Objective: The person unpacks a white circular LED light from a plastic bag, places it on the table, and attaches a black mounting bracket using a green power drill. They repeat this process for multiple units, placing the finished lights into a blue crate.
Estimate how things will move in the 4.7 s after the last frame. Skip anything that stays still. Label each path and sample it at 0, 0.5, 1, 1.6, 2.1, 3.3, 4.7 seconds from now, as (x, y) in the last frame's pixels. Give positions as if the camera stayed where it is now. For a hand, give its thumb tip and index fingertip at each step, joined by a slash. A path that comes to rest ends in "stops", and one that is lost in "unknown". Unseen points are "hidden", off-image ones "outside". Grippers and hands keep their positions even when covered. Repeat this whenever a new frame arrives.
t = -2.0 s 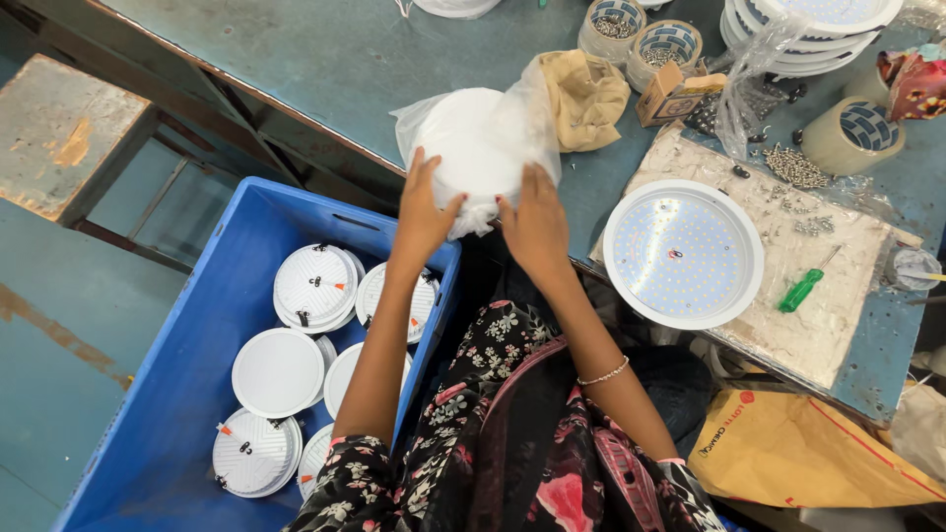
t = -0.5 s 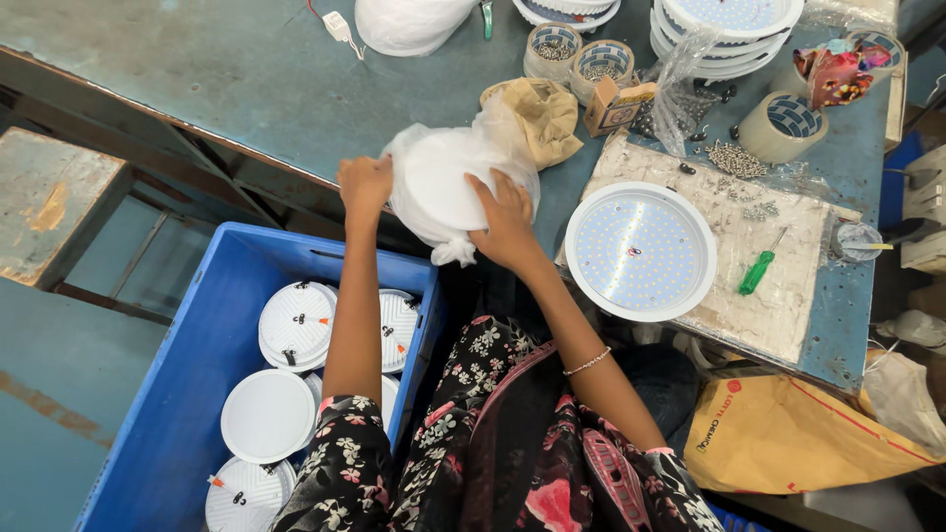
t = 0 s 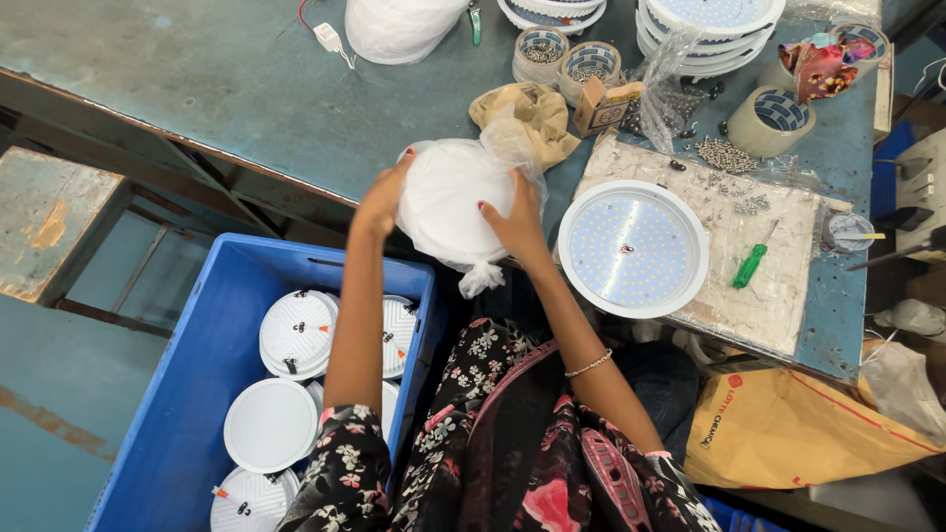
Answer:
translucent plastic bag: (470, 199) (426, 200) (427, 212) (369, 206) (295, 253) (578, 252) hidden
white round diffuser cover: (452, 195) (436, 210) (439, 242) (454, 206) (440, 168) (480, 119) (480, 119)
left hand: (410, 153)/(429, 169) (352, 180)/(374, 185) (372, 164)/(369, 189) (294, 166)/(296, 159) (149, 261)/(178, 281) (582, 288)/(595, 261) (545, 245)/(554, 229)
right hand: (483, 206)/(512, 168) (483, 210)/(504, 181) (469, 237)/(478, 166) (518, 248)/(544, 200) (474, 188)/(482, 187) (560, 336)/(585, 295) (837, 401)/(850, 405)

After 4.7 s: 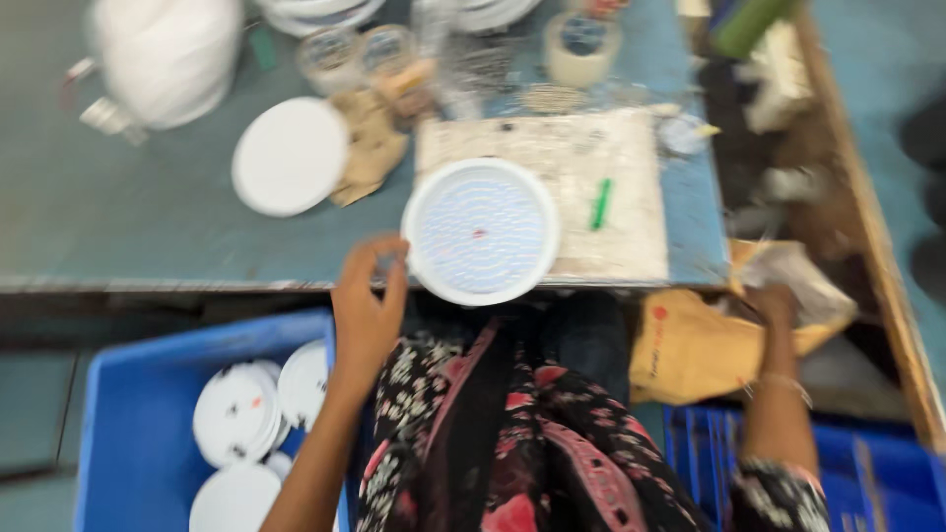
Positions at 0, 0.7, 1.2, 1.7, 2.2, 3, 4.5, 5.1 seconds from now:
white round diffuser cover: (291, 155) (286, 148) (405, 267) (465, 319) (478, 323) (509, 361) (492, 317) (492, 248)
white round LED light housing: (480, 232) (480, 232) (480, 232) (480, 232) (480, 232) (486, 222) (498, 269) (494, 224)
left hand: (395, 266)/(397, 248) (294, 183)/(279, 150) (336, 267)/(317, 223) (398, 348)/(423, 304) (448, 346)/(462, 321) (478, 174)/(470, 170) (483, 284)/(503, 245) (485, 279)/(494, 201)
right hand: (747, 279)/(760, 278) (721, 319)/(711, 332) (502, 349)/(506, 310) (536, 331)/(537, 322) (535, 342)/(550, 311) (571, 381)/(578, 362) (537, 325)/(524, 322) (512, 246)/(511, 236)

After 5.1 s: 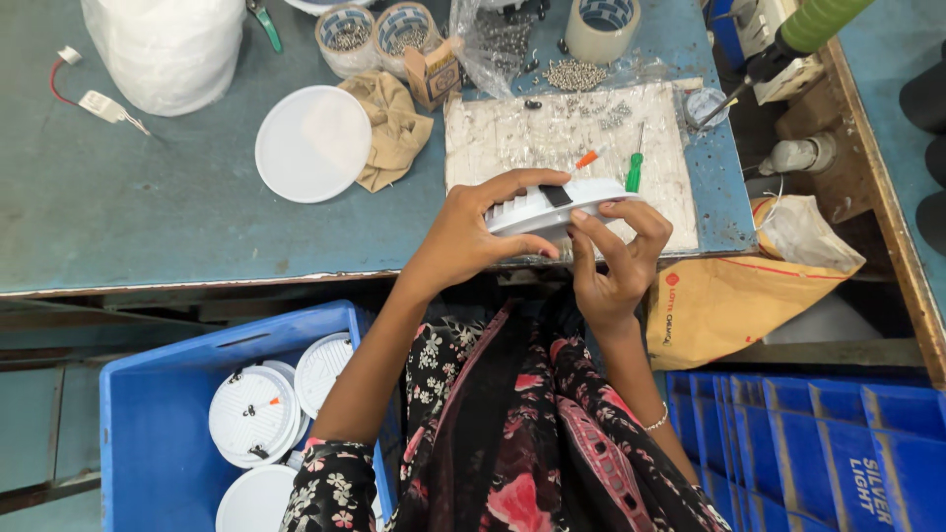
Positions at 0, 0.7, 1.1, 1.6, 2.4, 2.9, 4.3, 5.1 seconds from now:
white round diffuser cover: (559, 228) (533, 206) (546, 227) hidden hidden hidden hidden hidden
white round LED light housing: (556, 204) (541, 203) (554, 209) (581, 247) (560, 250) (559, 252) (569, 253) (576, 248)
left hand: (555, 258)/(560, 180) (492, 189)/(482, 146) (510, 224)/(505, 175) (548, 269)/(555, 208) (554, 269)/(534, 206) (548, 268)/(533, 212) (568, 287)/(576, 248) (570, 277)/(579, 236)
right hand: (569, 227)/(575, 215) (576, 252)/(571, 227) (595, 248)/(623, 195) (565, 270)/(572, 224) (556, 209)/(569, 228) (557, 208)/(569, 230) (627, 109)/(640, 82) (633, 117)/(632, 114)

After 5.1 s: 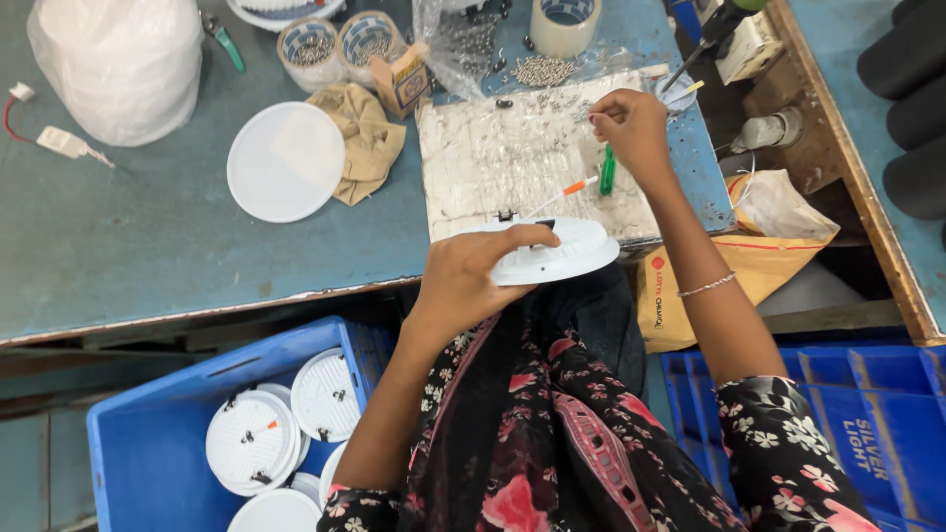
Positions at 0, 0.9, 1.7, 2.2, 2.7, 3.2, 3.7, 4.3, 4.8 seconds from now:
white round LED light housing: (540, 253) (517, 257) (538, 256) (539, 258) (535, 252) (532, 252) (532, 255) (531, 260) (519, 246)
green electric screwdriver: (727, 18) (727, 18) (727, 18) (819, 15) (830, 231) (780, 229) (761, 228) (723, 267) (812, 150)
left hand: (543, 279)/(548, 238) (556, 281)/(559, 239) (551, 275)/(551, 237) (545, 273)/(543, 237) (545, 265)/(542, 227) (549, 265)/(546, 227) (552, 272)/(551, 229) (555, 276)/(551, 234) (536, 260)/(528, 216)
right hand: (596, 116)/(594, 113) (565, 273)/(560, 270) (716, 87)/(765, 42) outside outside/(938, 199) outside/(872, 194) (886, 183)/(843, 187) (837, 144)/(770, 211) outside/(899, 27)

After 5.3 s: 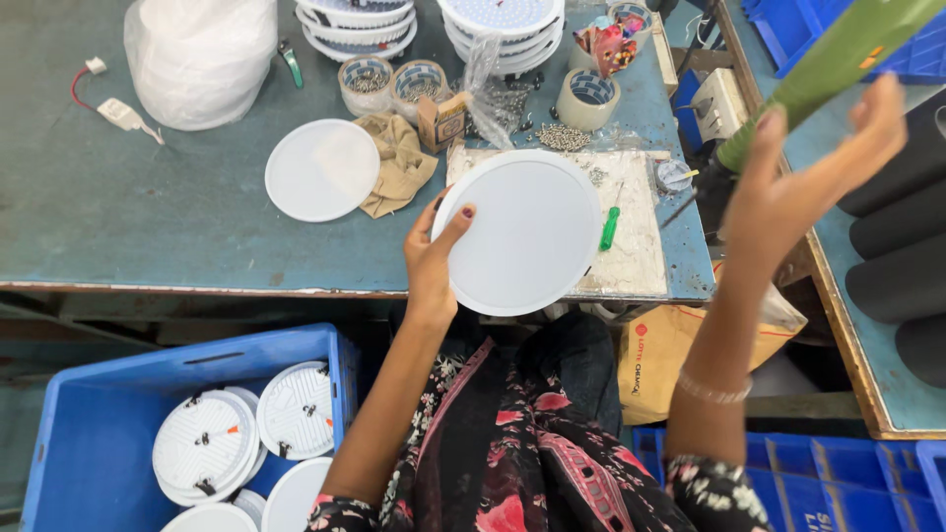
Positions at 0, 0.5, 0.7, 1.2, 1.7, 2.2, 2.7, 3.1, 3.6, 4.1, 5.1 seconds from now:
white round LED light housing: (517, 232) (532, 226) (527, 219) (530, 262) (519, 271) (538, 262) (535, 253) (524, 253) (531, 259) (531, 258) (549, 258)
green electric screwdriver: (820, 74) (835, 69) (842, 66) (859, 60) (859, 60) (859, 60) (859, 60) (859, 60) (859, 60) (859, 60) (843, 166)
left hand: (470, 213)/(461, 188) (487, 229)/(450, 196) (519, 244)/(470, 187) (541, 277)/(538, 223) (535, 293)/(542, 257) (534, 285)/(539, 255) (536, 275)/(538, 247) (540, 271)/(541, 237) (545, 266)/(547, 236) (544, 266)/(545, 233) (540, 274)/(550, 243)
right hand: (757, 141)/(830, 106) (596, 236)/(607, 203) (569, 244)/(573, 202) (552, 288)/(558, 246) (544, 244)/(548, 255) (592, 179)/(595, 175) (598, 218)/(591, 217) (550, 272)/(543, 265) (556, 276)/(553, 270) (551, 272)/(566, 264) unknown

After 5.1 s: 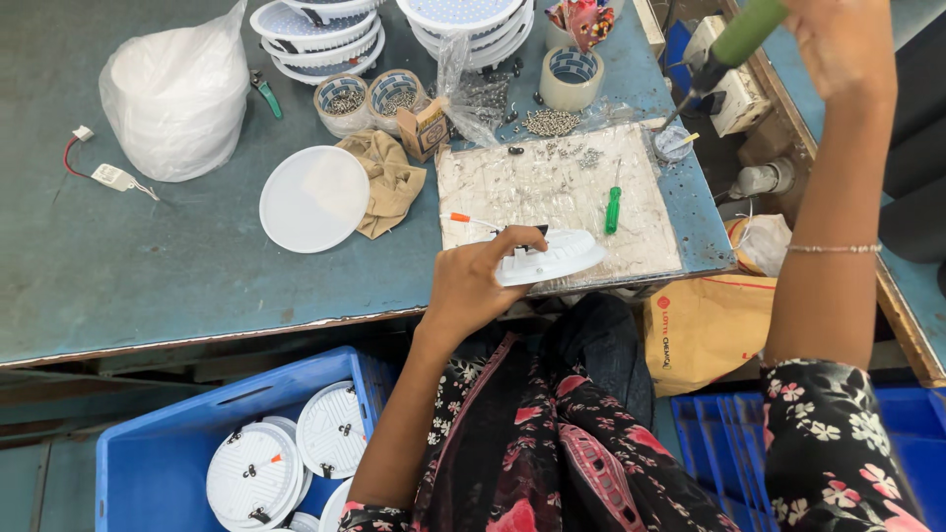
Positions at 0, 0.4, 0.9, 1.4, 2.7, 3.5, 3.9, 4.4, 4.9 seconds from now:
white round LED light housing: (538, 257) (533, 257) (540, 256) (539, 255) (510, 283) (519, 264) (527, 254) stops
green electric screwdriver: (807, 134) (809, 168) (749, 240) (752, 236) (802, 213) (725, 56) stops
left hand: (532, 274)/(537, 243) (532, 271)/(531, 239) (537, 268)/(537, 240) (540, 269)/(541, 240) (513, 312)/(524, 273) (507, 331)/(468, 234) (510, 323)/(500, 236) (554, 320)/(522, 249) (548, 324)/(536, 267)

